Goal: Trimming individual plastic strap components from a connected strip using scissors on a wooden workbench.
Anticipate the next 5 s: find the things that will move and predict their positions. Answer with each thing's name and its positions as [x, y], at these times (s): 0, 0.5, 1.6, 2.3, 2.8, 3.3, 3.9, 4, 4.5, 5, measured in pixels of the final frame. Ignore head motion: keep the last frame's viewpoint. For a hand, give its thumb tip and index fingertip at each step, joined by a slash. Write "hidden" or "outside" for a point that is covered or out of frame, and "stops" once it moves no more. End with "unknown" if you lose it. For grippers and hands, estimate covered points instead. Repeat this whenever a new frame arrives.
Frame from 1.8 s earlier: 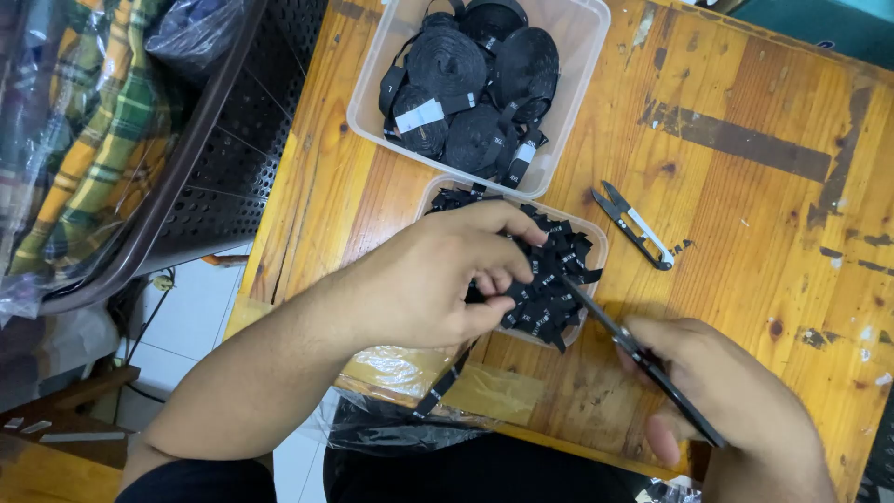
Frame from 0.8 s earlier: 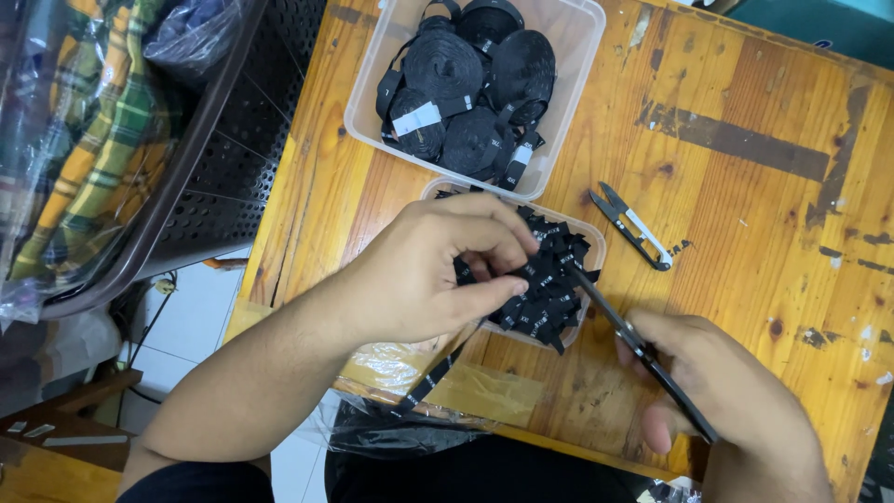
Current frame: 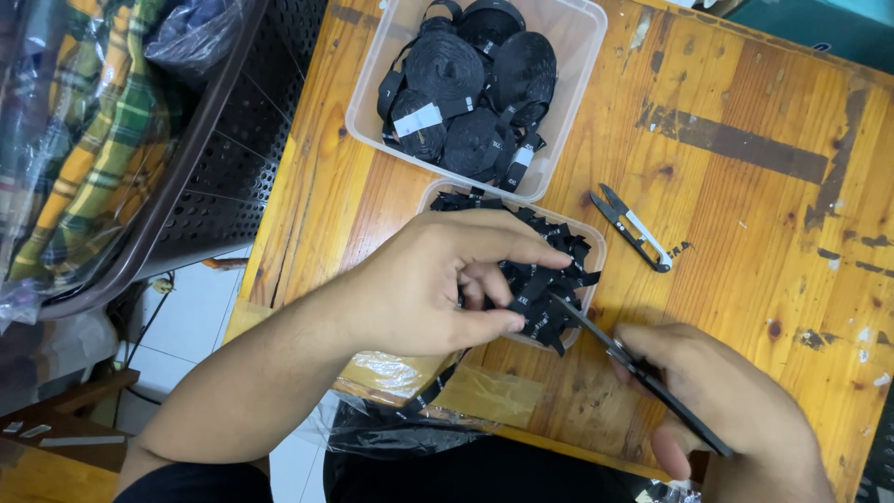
large black scissors: [631, 366] [629, 368] [617, 366] [625, 362] [625, 358] [623, 364] [619, 365] stops
left hand: [523, 317]/[566, 266] [522, 339]/[570, 278] [523, 339]/[563, 286] [515, 300]/[552, 242] [525, 284]/[539, 268] [513, 322]/[558, 280] [509, 325]/[555, 277] [509, 327]/[555, 277] [509, 333]/[555, 281] [508, 332]/[559, 283]
right hand: [684, 442]/[633, 382] [692, 452]/[630, 386] [650, 456]/[630, 389] [642, 464]/[628, 383] [623, 469]/[629, 380] [629, 479]/[634, 388] [618, 472]/[623, 384] [647, 467]/[623, 386] [609, 471]/[630, 386] [617, 457]/[640, 383]

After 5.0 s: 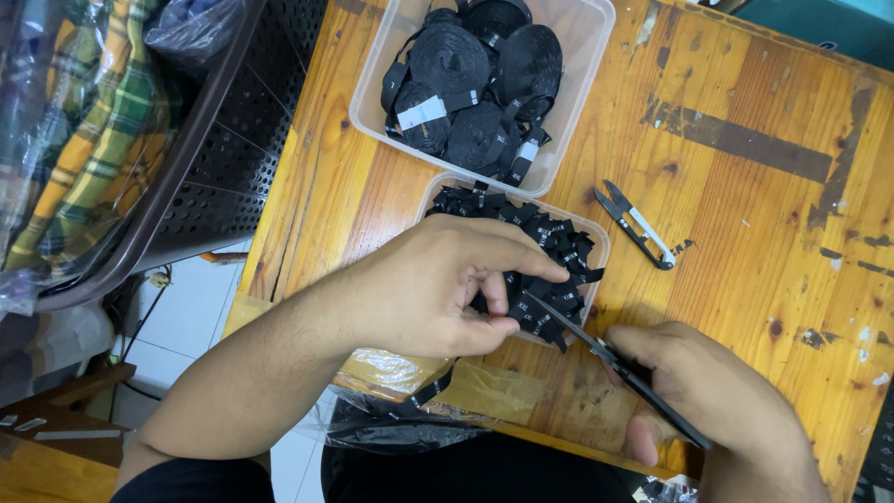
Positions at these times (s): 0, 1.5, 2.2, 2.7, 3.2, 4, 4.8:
large black scissors: [615, 363] [626, 350] [623, 348] [624, 351] [634, 366] [635, 369] [627, 362]
long black printed strip: [441, 383] [434, 372] [440, 367] [430, 365] [425, 376] [439, 378] [439, 380]
left hand: [512, 328]/[565, 280] [515, 298]/[535, 288] [533, 275]/[536, 271] [528, 264]/[540, 242] [521, 297]/[570, 271] [522, 332]/[568, 275] [519, 339]/[570, 283]
right hand: [618, 455]/[641, 381] [638, 435]/[630, 369] [639, 436]/[632, 372] [633, 434]/[632, 373] [661, 459]/[630, 381] [680, 475]/[644, 389] [623, 472]/[643, 383]

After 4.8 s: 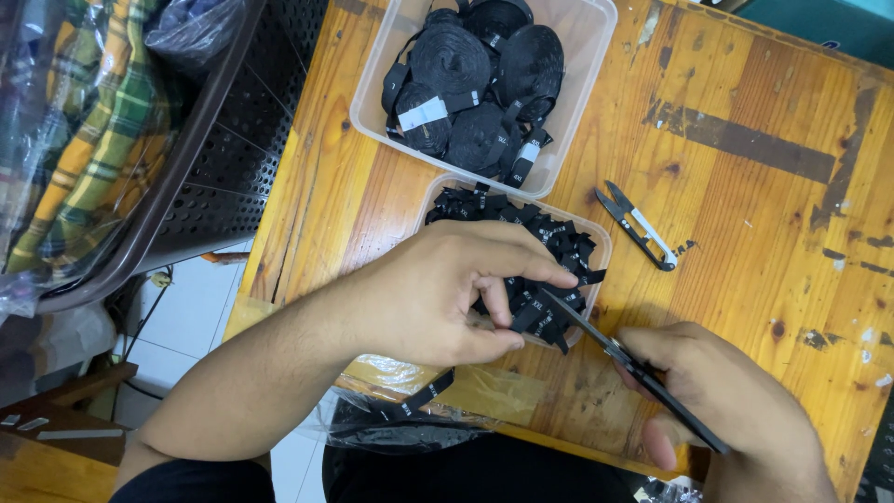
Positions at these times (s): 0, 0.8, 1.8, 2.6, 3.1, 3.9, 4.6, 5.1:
left hand: [520, 342]/[571, 285] [519, 301]/[560, 259] [524, 298]/[549, 279] [524, 330]/[567, 279] [520, 333]/[571, 283] [526, 330]/[574, 281] [523, 313]/[559, 240] [534, 291]/[552, 250]
right hand: [624, 474]/[644, 385] [677, 454]/[637, 378] [622, 464]/[638, 385] [692, 465]/[639, 392] [643, 481]/[638, 389] [600, 429]/[644, 381] [680, 450]/[640, 378] [661, 439]/[645, 379]

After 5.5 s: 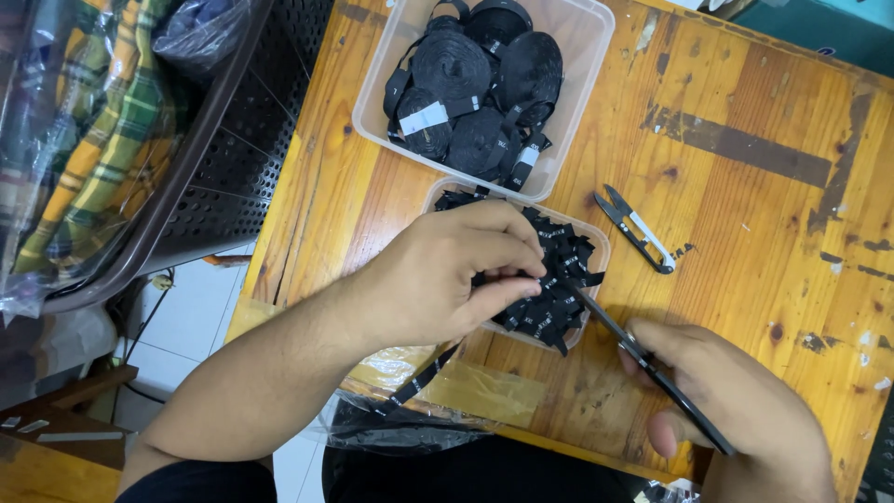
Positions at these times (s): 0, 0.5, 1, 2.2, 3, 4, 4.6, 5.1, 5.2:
large black scissors: [641, 356] [641, 357] [638, 360] [648, 354] [636, 367] [624, 362] [621, 363] [650, 342] [656, 332]
long black printed strip: [433, 369] [435, 366] [438, 367] [446, 367] [465, 363] [450, 376] [449, 378] [446, 363] [443, 361]
left hand: [536, 285]/[543, 275] [525, 293]/[554, 252] [538, 284]/[540, 277] [537, 297]/[575, 261] [535, 313]/[576, 250] [533, 327]/[576, 264] [533, 329]/[576, 270] [526, 285]/[557, 247] [517, 282]/[553, 251]
right hand: [653, 430]/[635, 378] [664, 428]/[645, 378] [662, 434]/[637, 376] [669, 434]/[640, 365] [652, 433]/[613, 368] [647, 391]/[627, 382] [601, 452]/[648, 389] [661, 429]/[640, 363] [629, 403]/[629, 346]

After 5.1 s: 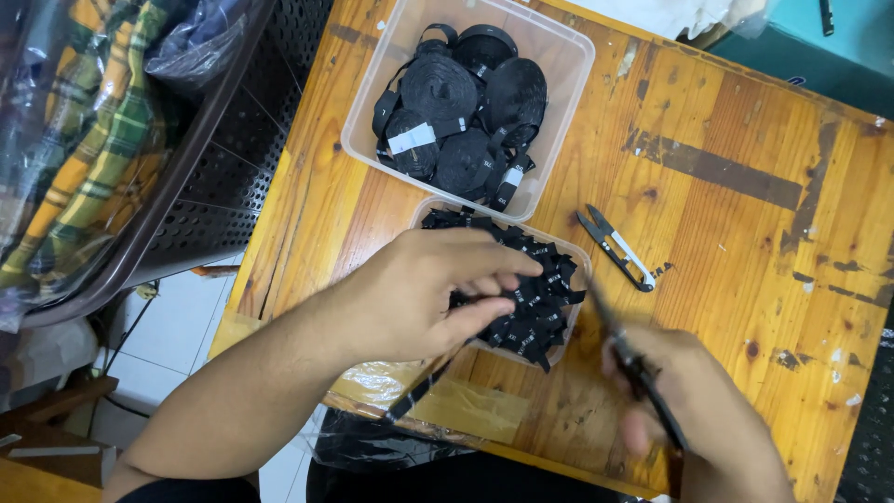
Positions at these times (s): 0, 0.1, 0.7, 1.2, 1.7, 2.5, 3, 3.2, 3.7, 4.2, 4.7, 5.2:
large black scissors: [629, 361] [634, 351] [636, 366] [615, 380] [611, 383] [598, 384] [618, 379] [616, 366] [617, 367] [618, 375] [615, 382] [604, 381]
long black printed strip: [427, 383] [424, 381] [421, 373] [445, 387] [452, 397] [451, 401] [439, 394] [443, 390] [426, 381] [441, 389] [438, 399] [437, 404]
left hand: [507, 306]/[537, 269] [499, 303]/[533, 273] [503, 288]/[511, 286] [511, 300]/[535, 264] [512, 341]/[546, 292] [510, 352]/[552, 306] [510, 306]/[535, 255] [514, 307]/[510, 287] [511, 257]/[506, 252] [515, 309]/[537, 274] [502, 342]/[548, 301] [498, 352]/[547, 306]
right hand: [638, 448]/[620, 381] [608, 421]/[610, 364] [665, 430]/[595, 355] [602, 466]/[594, 394] [611, 465]/[599, 403] [613, 469]/[611, 405] [635, 459]/[601, 390] [668, 450]/[604, 380] [656, 450]/[606, 384] [606, 485]/[612, 388] [641, 489]/[612, 400] [614, 481]/[607, 400]

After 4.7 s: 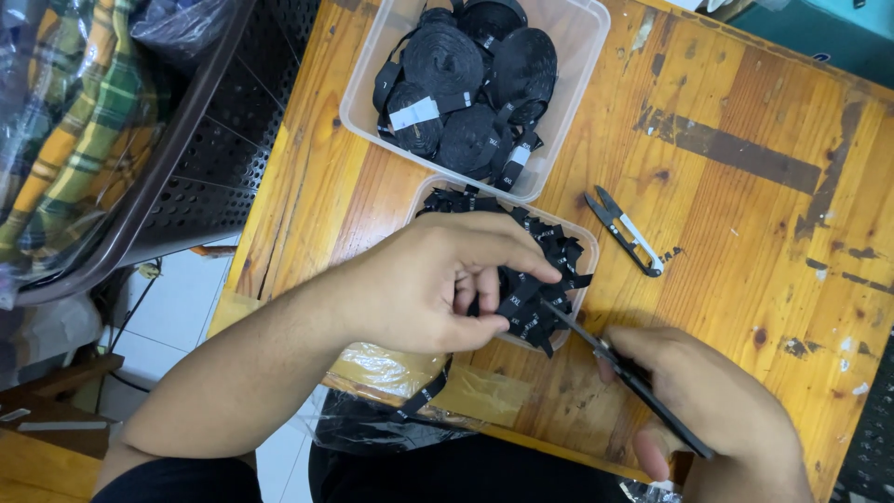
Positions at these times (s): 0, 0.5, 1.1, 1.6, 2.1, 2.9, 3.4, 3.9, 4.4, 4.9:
large black scissors: [619, 367] [609, 365] [604, 362] [600, 362] [620, 360] [655, 273] [733, 250] [658, 269] [633, 373] [610, 366]
long black printed strip: [439, 381] [437, 387] [438, 391] [437, 392] [436, 386] [463, 387] [459, 387] [477, 396] [451, 398] [449, 397]
small black cut strip piece: hidden hidden hidden hidden hidden [549, 299] [603, 255] hidden hidden hidden
left hand: [505, 325]/[554, 283] [501, 335]/[553, 288] [502, 338]/[550, 291] [500, 337]/[552, 295] [493, 315]/[544, 262] [540, 318]/[563, 270] [531, 359]/[556, 307] [537, 328]/[568, 298] [519, 331]/[567, 287] [520, 345]/[562, 293]
right hand: [643, 474]/[615, 385] [616, 466]/[610, 385] [602, 473]/[615, 384] [597, 444]/[634, 378] [617, 473]/[624, 382] [553, 306]/[591, 308] [606, 262]/[648, 266] [636, 275]/[612, 282] [678, 465]/[658, 413] [661, 437]/[646, 396]

